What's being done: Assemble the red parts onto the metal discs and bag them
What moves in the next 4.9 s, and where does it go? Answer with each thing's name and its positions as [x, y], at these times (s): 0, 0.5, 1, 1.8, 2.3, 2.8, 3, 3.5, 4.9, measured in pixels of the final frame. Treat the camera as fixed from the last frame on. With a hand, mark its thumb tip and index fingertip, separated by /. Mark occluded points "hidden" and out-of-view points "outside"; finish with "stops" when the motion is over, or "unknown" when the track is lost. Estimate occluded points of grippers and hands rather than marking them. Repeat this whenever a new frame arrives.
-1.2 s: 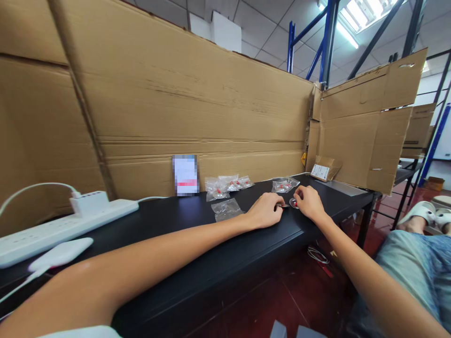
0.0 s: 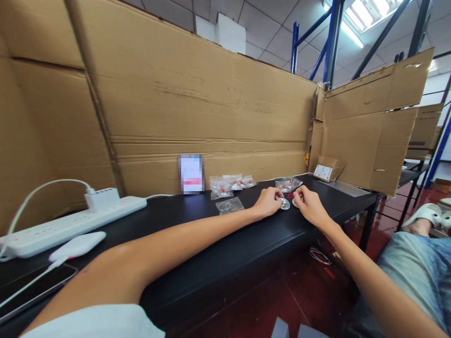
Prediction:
small red plastic part: [286, 210] [286, 210] [286, 210] [286, 210] [286, 210] [286, 210] [286, 210] [287, 211] [287, 192]
left hand: [282, 201]/[285, 199] [280, 200]/[281, 197] [294, 207]/[299, 206] [297, 208]/[300, 209] [297, 207]/[297, 206] [281, 199]/[283, 197] [281, 201]/[280, 199] [280, 195]/[280, 194] [283, 192]/[286, 198]
right hand: [294, 196]/[294, 200] [294, 204]/[294, 207] [298, 203]/[297, 203] [297, 204]/[296, 204] [304, 193]/[303, 200] [300, 206]/[298, 208] [300, 206]/[297, 206] [290, 209]/[290, 211] [291, 195]/[285, 196]

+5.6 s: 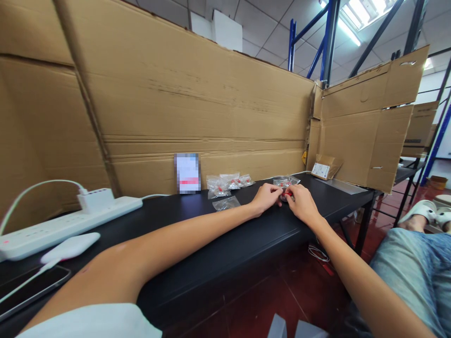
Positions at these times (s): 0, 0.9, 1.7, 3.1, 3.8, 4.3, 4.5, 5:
small red plastic part: [288, 192] [284, 189] [287, 192] hidden hidden [288, 209] stops
left hand: [282, 192]/[284, 199] [284, 195]/[286, 196] [282, 193]/[281, 196] [274, 198]/[275, 193] [287, 201]/[288, 196] [287, 199]/[287, 203] [287, 201]/[288, 199] [287, 203]/[293, 195]
right hand: [288, 195]/[285, 196] [288, 196]/[283, 196] [281, 199]/[282, 192] [291, 202]/[290, 205] [290, 207]/[289, 209] [293, 208]/[290, 209] [291, 210]/[289, 210] [292, 212]/[290, 214]

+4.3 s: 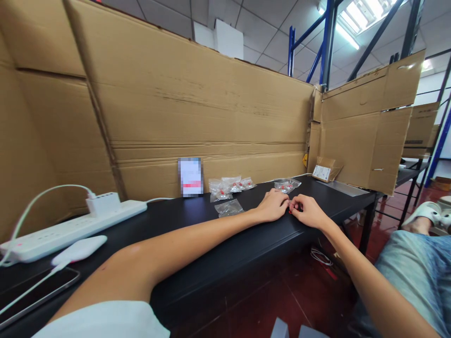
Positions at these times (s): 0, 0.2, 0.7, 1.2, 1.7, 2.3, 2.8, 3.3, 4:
small red plastic part: [290, 211] [288, 214] [289, 214] [299, 200] [299, 199] [301, 199] [302, 200] [296, 202] [293, 201]
left hand: [288, 202]/[289, 206] [288, 203]/[289, 202] [289, 205]/[295, 197] [285, 194]/[287, 195] [292, 194]/[289, 197] [298, 198]/[295, 202] [299, 197]/[298, 204] [300, 206]/[296, 204] [299, 197]/[293, 204]
right hand: [294, 210]/[291, 211] [293, 212]/[290, 213] [293, 214]/[291, 216] [297, 200]/[297, 202] [297, 198]/[295, 197] [299, 201]/[295, 200] [299, 201]/[297, 202] [298, 204]/[295, 204] [295, 206]/[295, 202]

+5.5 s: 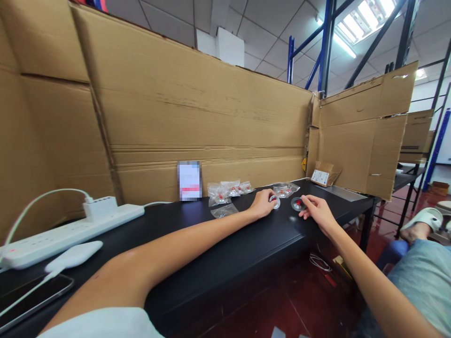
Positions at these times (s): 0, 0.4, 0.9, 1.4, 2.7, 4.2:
shiny metal disc: [275, 202] [284, 203] [283, 202] [283, 202] [288, 197] [288, 201]
shiny metal disc: [297, 204] [296, 219] [292, 229] [284, 203] hidden [289, 202]
small red plastic part: [299, 202] [290, 218] [284, 228] [283, 202] hidden hidden
left hand: [276, 202]/[277, 199] [288, 203]/[282, 199] [286, 202]/[281, 199] [286, 198]/[287, 198] [288, 197]/[290, 194] [288, 195]/[290, 195]
right hand: [300, 197]/[298, 202] [295, 202]/[295, 207] [279, 230]/[277, 228] [293, 191]/[288, 193] [288, 196]/[287, 193] unknown

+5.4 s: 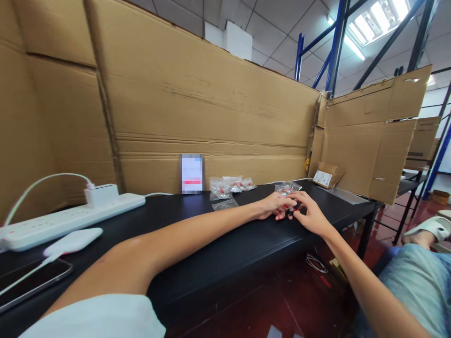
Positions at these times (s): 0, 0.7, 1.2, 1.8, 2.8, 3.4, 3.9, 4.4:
shiny metal disc: [290, 207] [289, 208] [289, 211] [289, 211] [286, 207] [290, 202] [292, 205] [291, 197]
shiny metal disc: hidden [290, 209] [290, 212] [290, 212] [287, 208] [291, 203] [292, 205] [291, 198]
small red plastic part: [294, 208] [294, 211] [294, 213] [295, 213] [293, 206] [295, 203] [295, 205] [294, 199]
clear plastic bag: [225, 205] [225, 205] [225, 205] [225, 205] [225, 205] [225, 205] [231, 212] [276, 198]
left hand: [297, 204]/[294, 211] [296, 201]/[294, 211] [298, 204]/[293, 213] [298, 205]/[293, 215] [297, 200]/[295, 211] [296, 189]/[295, 209] [226, 216]/[227, 207] [274, 197]/[269, 198]
right hand: [296, 211]/[286, 199] [294, 210]/[292, 205] [292, 214]/[287, 205] [294, 213]/[293, 206] [294, 208]/[292, 206] [296, 204]/[296, 205] [296, 204]/[297, 207] [294, 199]/[295, 201]

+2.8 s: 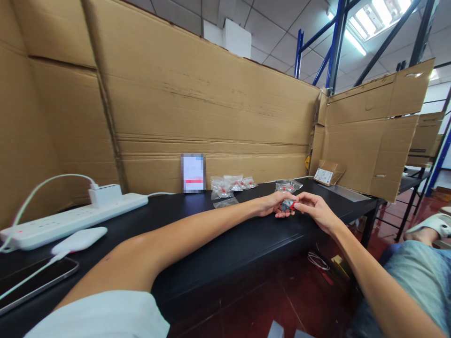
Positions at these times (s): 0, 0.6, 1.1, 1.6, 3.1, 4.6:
shiny metal disc: [287, 205] [291, 200] [292, 203] [292, 194] [282, 194] [272, 214]
shiny metal disc: [288, 206] [292, 201] [292, 203] [292, 195] [282, 195] [272, 215]
small red plastic part: [293, 204] [295, 201] [296, 203] [295, 196] hidden [278, 212]
clear plastic bag: [225, 203] [225, 203] [232, 210] [276, 196] [273, 200] [272, 222]
left hand: [297, 198]/[296, 208] [296, 186]/[295, 206] [227, 214]/[228, 205] [274, 195]/[270, 196] [281, 198]/[281, 194] [275, 220]/[272, 215]
right hand: [295, 205]/[293, 203] [297, 202]/[296, 202] [296, 202]/[297, 204] [294, 196]/[296, 198] [287, 198]/[286, 199] [276, 216]/[272, 214]

